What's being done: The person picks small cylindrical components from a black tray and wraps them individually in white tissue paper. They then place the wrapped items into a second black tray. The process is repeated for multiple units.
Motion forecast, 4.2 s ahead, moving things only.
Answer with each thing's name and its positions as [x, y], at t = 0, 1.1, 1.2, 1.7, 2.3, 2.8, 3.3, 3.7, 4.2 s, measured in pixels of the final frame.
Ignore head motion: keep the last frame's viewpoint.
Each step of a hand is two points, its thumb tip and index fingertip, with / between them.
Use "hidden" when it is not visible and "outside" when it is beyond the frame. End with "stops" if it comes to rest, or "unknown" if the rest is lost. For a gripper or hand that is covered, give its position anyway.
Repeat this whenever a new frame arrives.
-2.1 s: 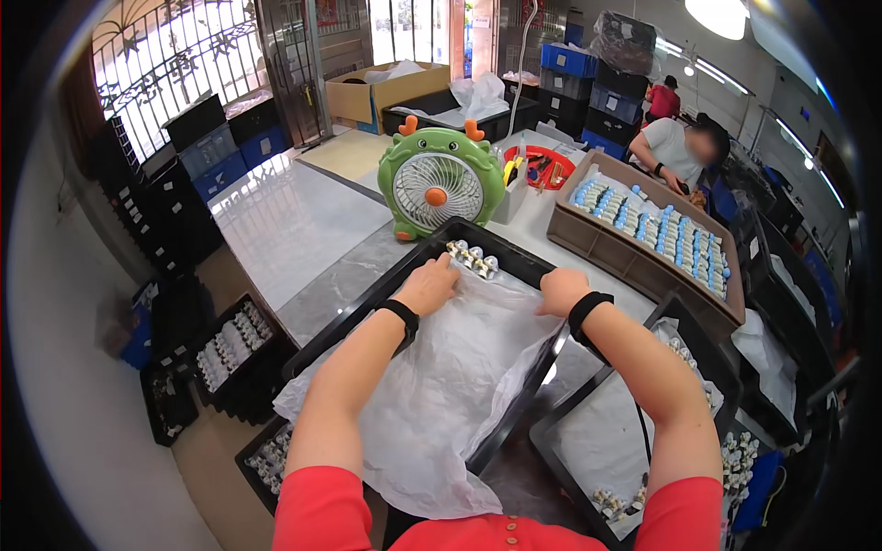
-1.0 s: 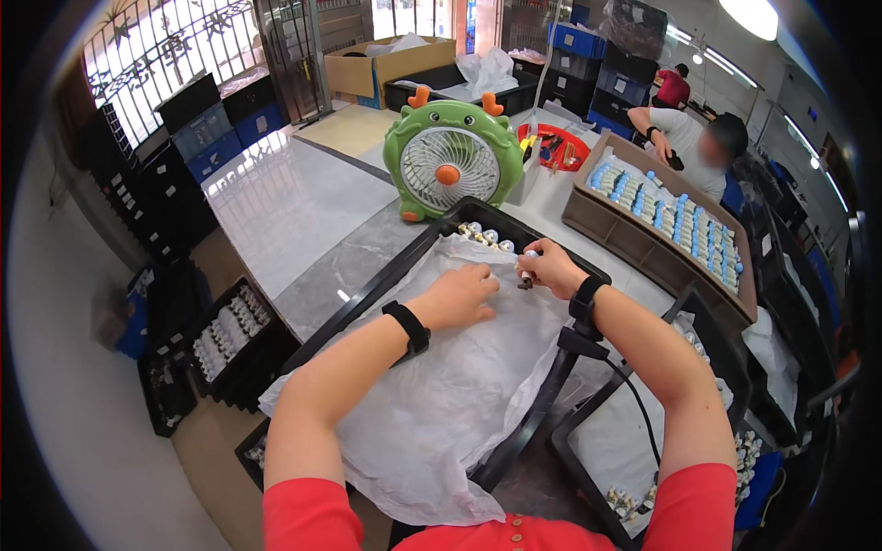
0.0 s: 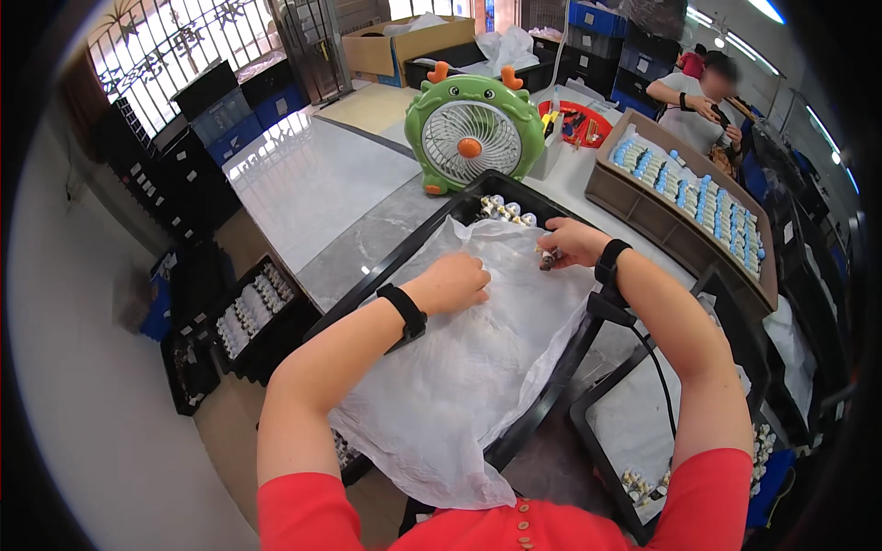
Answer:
small white-haired figurine: [549, 256] [552, 260] [552, 262] [565, 275] [548, 220] [536, 232] stops
left hand: [479, 299]/[473, 289] [499, 266]/[512, 259] [507, 268]/[517, 257] [511, 278]/[528, 254] [511, 277]/[528, 256] [514, 278]/[528, 256] [515, 281]/[521, 260] [512, 281]/[517, 261] [510, 279]/[512, 245]
right hand: [538, 242]/[539, 234] [542, 247]/[544, 248] [542, 250]/[544, 248] [552, 266]/[552, 259] [546, 222]/[555, 201] [537, 232]/[550, 214] [544, 236]/[552, 217] [539, 236]/[548, 218] [540, 237]/[554, 223]

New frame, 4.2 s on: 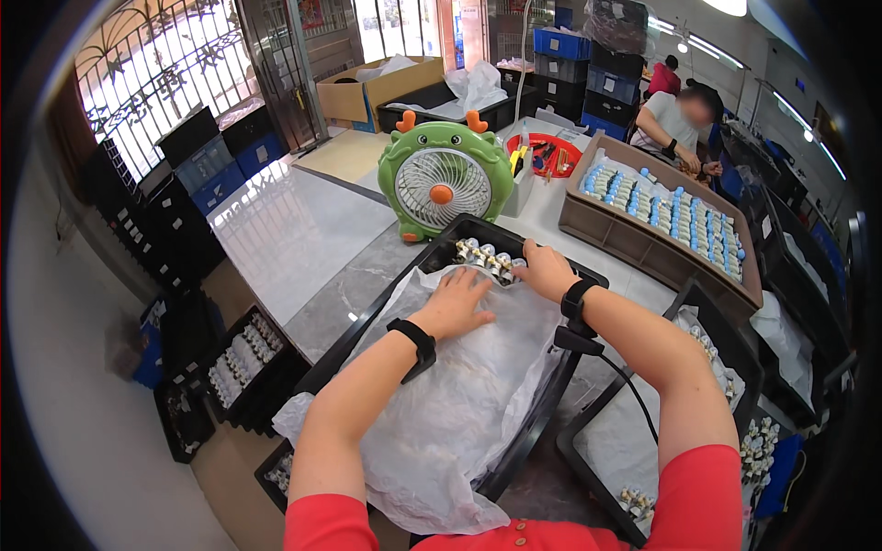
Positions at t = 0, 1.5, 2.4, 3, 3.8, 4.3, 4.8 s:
white tissue paper sheet: [434, 397] [431, 390] [455, 396] stops
small white-haired figurine: hidden hidden hidden [688, 367] [659, 379] stops
left hand: [490, 318]/[489, 285] [471, 294]/[464, 266] [547, 313]/[549, 297] [686, 427]/[688, 423] [667, 385]/[662, 366] [668, 397]/[663, 358] [670, 400]/[665, 358]
right hand: [516, 274]/[528, 259] [554, 310]/[554, 304] [695, 349]/[697, 341] [683, 380]/[686, 362] [655, 398]/[670, 357] [648, 416]/[678, 353] [649, 413]/[680, 354]

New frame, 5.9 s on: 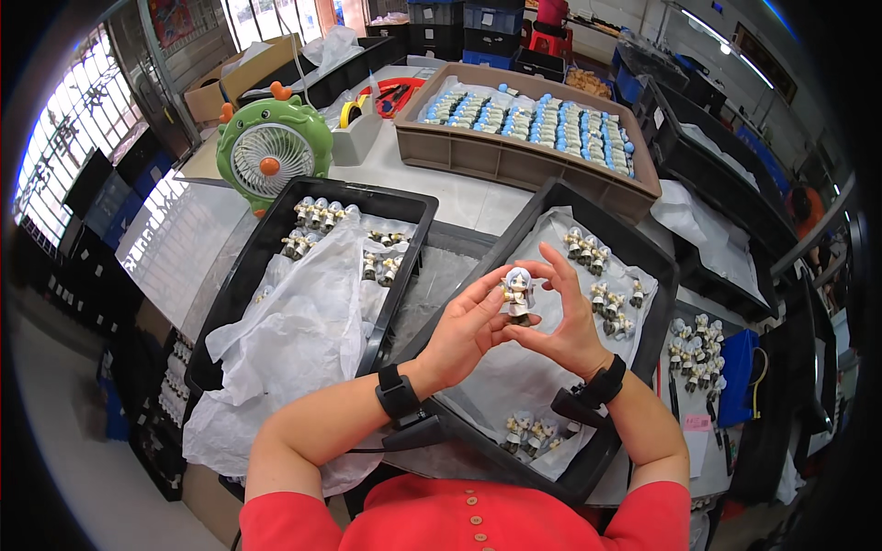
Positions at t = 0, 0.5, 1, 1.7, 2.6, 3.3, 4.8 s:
small white-haired figurine: [518, 296] [518, 296] [516, 297] [504, 309] [379, 187] [356, 215] [321, 249]
left hand: [499, 289]/[516, 268] [494, 286]/[516, 269] [494, 285]/[518, 271] [485, 277]/[522, 284] [385, 186]/[389, 171] [355, 217]/[345, 208] [323, 250]/[315, 241]
right hand: [512, 332]/[543, 244] [510, 335]/[544, 242] [507, 337]/[543, 241] [507, 338]/[522, 255] [512, 328]/[549, 238] [475, 305]/[466, 284] [395, 246]/[390, 240]

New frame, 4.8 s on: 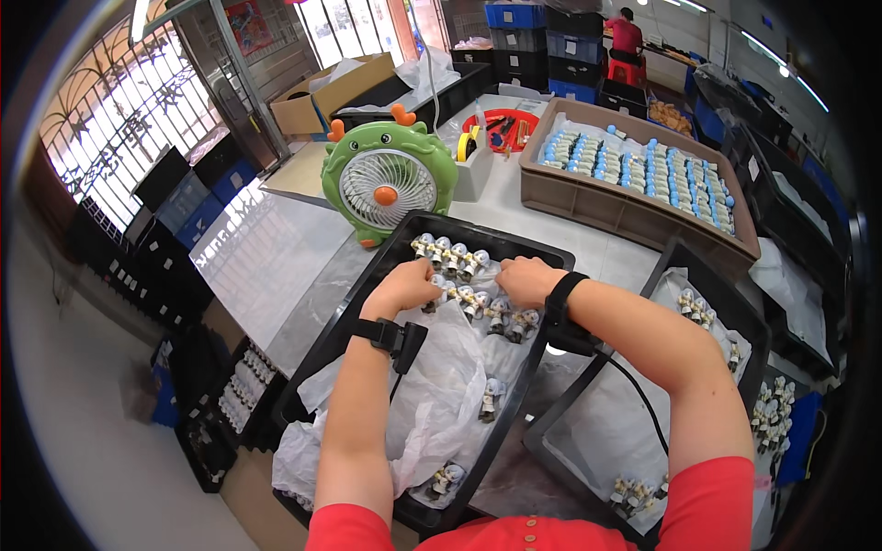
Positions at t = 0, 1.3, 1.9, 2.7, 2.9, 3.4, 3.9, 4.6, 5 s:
small white-haired figurine: [436, 291] [493, 268] stops
small white-haired figurine: [706, 363] [706, 363] [706, 363] [649, 365] [656, 365] [645, 367] stops
left hand: [440, 293]/[429, 282] [499, 283]/[495, 252] [616, 305]/[620, 292] [635, 357]/[645, 337] [644, 365]/[647, 335] [648, 384]/[646, 339] [647, 375]/[644, 332] [630, 352]/[644, 333] [630, 351]/[643, 334]
right hand: [514, 295]/[508, 287] [557, 304]/[540, 288] [702, 346]/[700, 328] [643, 392]/[669, 323] [644, 394]/[678, 324] [631, 401]/[666, 330] [636, 399]/[679, 321] stops

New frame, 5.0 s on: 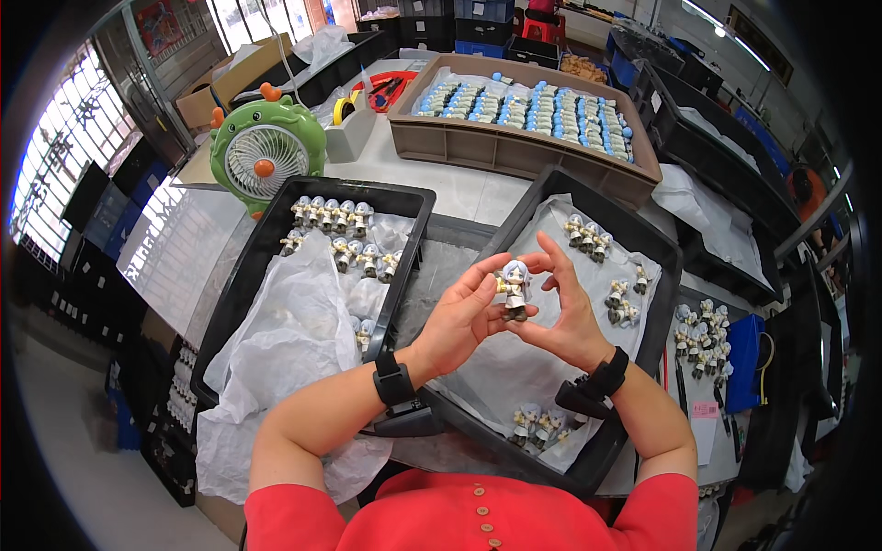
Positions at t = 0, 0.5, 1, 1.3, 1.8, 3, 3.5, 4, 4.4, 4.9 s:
small white-haired figurine: [515, 289] [510, 304] [506, 296] [504, 296] [507, 295] [500, 299] [499, 295] [370, 218] [380, 211] [393, 220]
left hand: [489, 273]/[511, 257] [503, 285]/[520, 272] [507, 289]/[528, 275] [484, 270]/[523, 273] [486, 268]/[518, 272] [489, 274]/[521, 269] [495, 276]/[521, 272] [366, 201]/[375, 207] [387, 208]/[371, 202] [399, 222]/[385, 208]
right hand: [516, 325]/[540, 236] [507, 329]/[522, 259] [513, 325]/[527, 248] [511, 323]/[516, 267] [507, 334]/[511, 267] [505, 337]/[522, 254] [507, 327]/[523, 252] [510, 321]/[532, 245] [523, 305]/[546, 237] [582, 263]/[608, 212]

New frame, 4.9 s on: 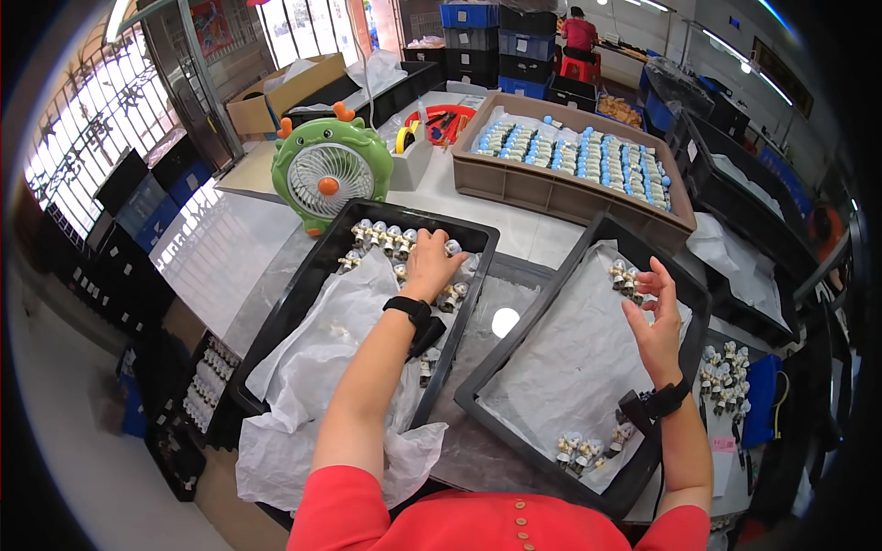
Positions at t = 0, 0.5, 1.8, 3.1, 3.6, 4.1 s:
small white-haired figurine: [654, 333] [654, 333] [556, 346] [544, 351] stops
left hand: [456, 254]/[444, 240] [451, 253]/[438, 238] [544, 359]/[548, 331] [532, 351]/[536, 321] [530, 349]/[541, 323] [530, 349]/[540, 333]
right hand: [628, 304]/[653, 259] [662, 309]/[665, 281] [552, 371]/[560, 313] [543, 386]/[570, 297] stops

